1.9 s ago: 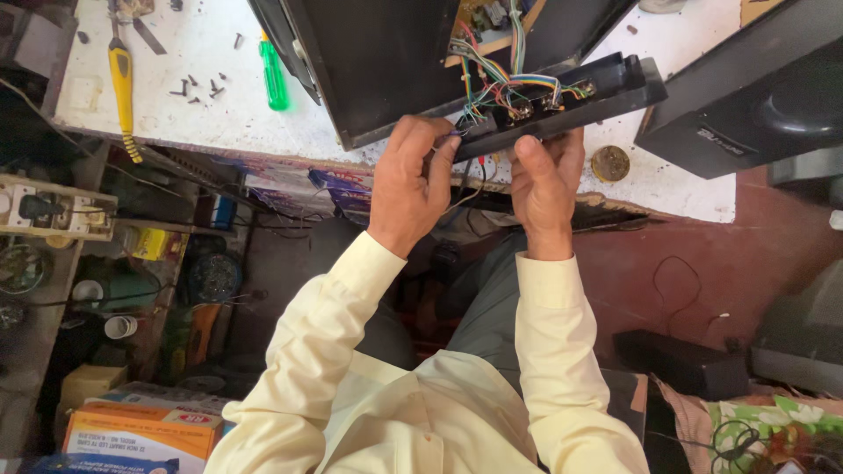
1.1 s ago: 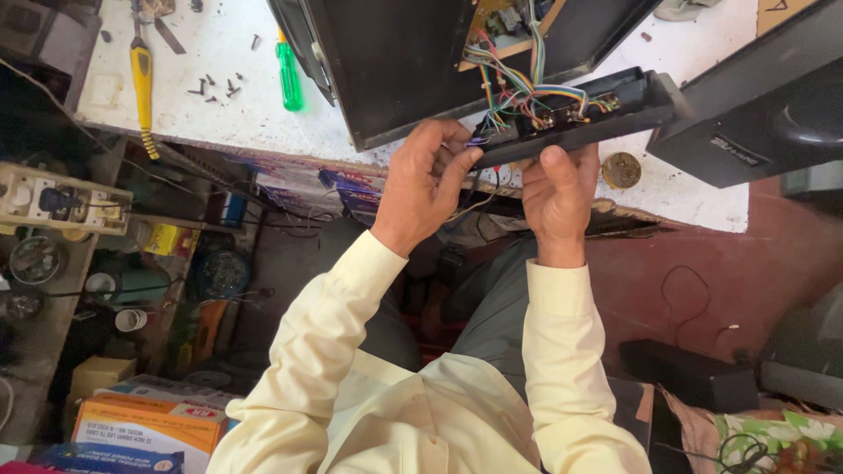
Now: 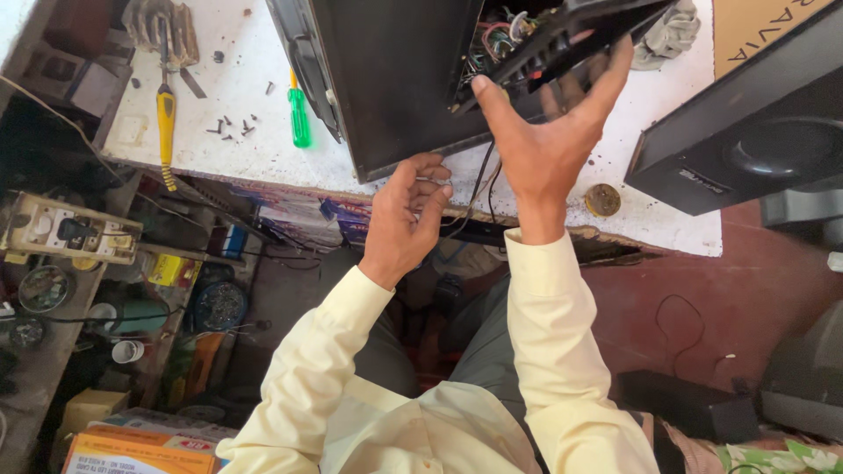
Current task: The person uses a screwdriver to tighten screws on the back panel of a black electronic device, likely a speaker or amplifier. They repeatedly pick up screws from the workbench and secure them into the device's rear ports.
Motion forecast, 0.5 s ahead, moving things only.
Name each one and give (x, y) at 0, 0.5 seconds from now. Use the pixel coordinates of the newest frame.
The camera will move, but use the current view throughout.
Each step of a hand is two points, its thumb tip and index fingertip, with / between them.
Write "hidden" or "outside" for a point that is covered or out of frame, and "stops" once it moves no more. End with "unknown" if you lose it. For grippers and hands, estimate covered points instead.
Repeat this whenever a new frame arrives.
black control panel with knobs and wiring: (560, 46) (551, 14)
cable with red and yellow RCA plugs: (532, 79) (502, 86)
right hand: (486, 88)/(622, 45) (468, 68)/(626, 12)

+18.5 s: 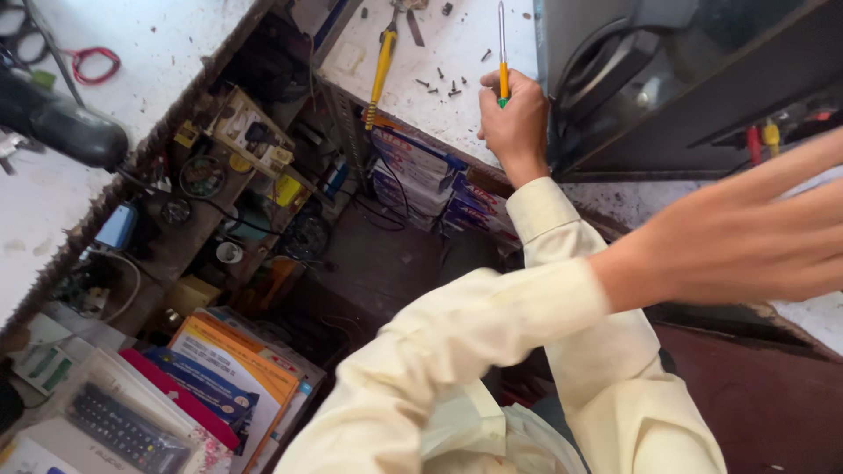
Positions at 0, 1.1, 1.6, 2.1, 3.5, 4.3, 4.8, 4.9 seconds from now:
green and yellow screwdriver: (503, 87) (618, 279) (738, 348) (726, 339) (770, 265) (765, 261) (759, 260) (747, 249)
small dark screw: hidden (565, 241) (721, 248) (712, 240) (741, 169) (752, 175) (745, 174) (746, 168)
left hand: (822, 237)/(826, 237) (559, 241)/(563, 244) (712, 247)/(717, 256) (723, 239)/(730, 251) (729, 179)/(737, 181) (745, 186)/(725, 184) (735, 191)/(724, 186) (732, 200)/(728, 192)
right hand: (484, 89)/(482, 84) (599, 258)/(615, 247) (721, 372)/(745, 334) (742, 362)/(719, 322) (756, 279)/(771, 274) (748, 290)/(777, 284) (762, 286)/(750, 286) (764, 276)/(731, 283)

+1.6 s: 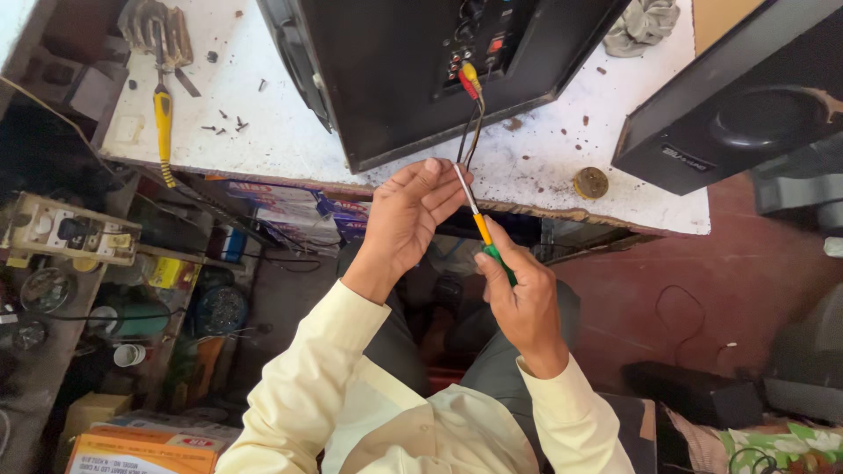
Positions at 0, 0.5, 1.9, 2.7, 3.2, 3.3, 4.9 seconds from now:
green and yellow screwdriver: (485, 234) (485, 231) (467, 158) (462, 157) (464, 158) (461, 153) (453, 158)
small dark screw: (452, 161) (444, 159) (436, 99) (434, 101) (438, 102) stops
left hand: (429, 164)/(444, 169) (438, 153)/(456, 160) (431, 104)/(446, 101) (448, 103)/(445, 108) (449, 110)/(448, 109) (448, 119)/(450, 112) unknown
right hand: (481, 259)/(486, 220) (496, 244)/(481, 220) (462, 174)/(473, 165) (458, 186)/(482, 170) (466, 178)/(477, 181) (473, 169)/(472, 184) (468, 158)/(462, 174)

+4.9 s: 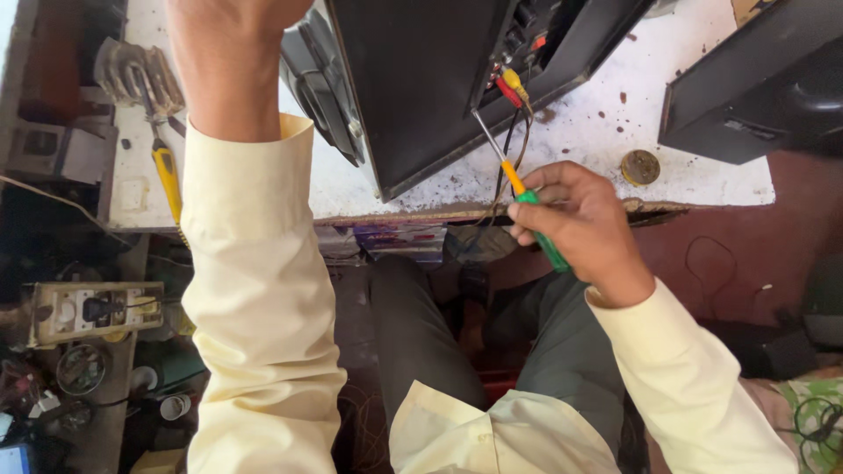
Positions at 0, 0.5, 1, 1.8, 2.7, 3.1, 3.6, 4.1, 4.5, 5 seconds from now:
green and yellow screwdriver: (516, 183) (522, 183) (525, 233) (558, 252) (677, 261) (691, 182) (667, 135) (638, 136) (638, 129) (628, 130)
small dark screw: hidden hidden hidden (256, 191) (621, 211) (654, 122) (629, 67) (600, 71) (591, 70) (582, 71)
right hand: (536, 183)/(526, 197) (551, 174)/(525, 192) (541, 236)/(523, 242) (568, 268)/(553, 263) (701, 276)/(676, 260) (696, 200)/(704, 176) (669, 154)/(675, 127) (655, 144)/(644, 146) (665, 143)/(656, 150) (653, 136)/(642, 148)

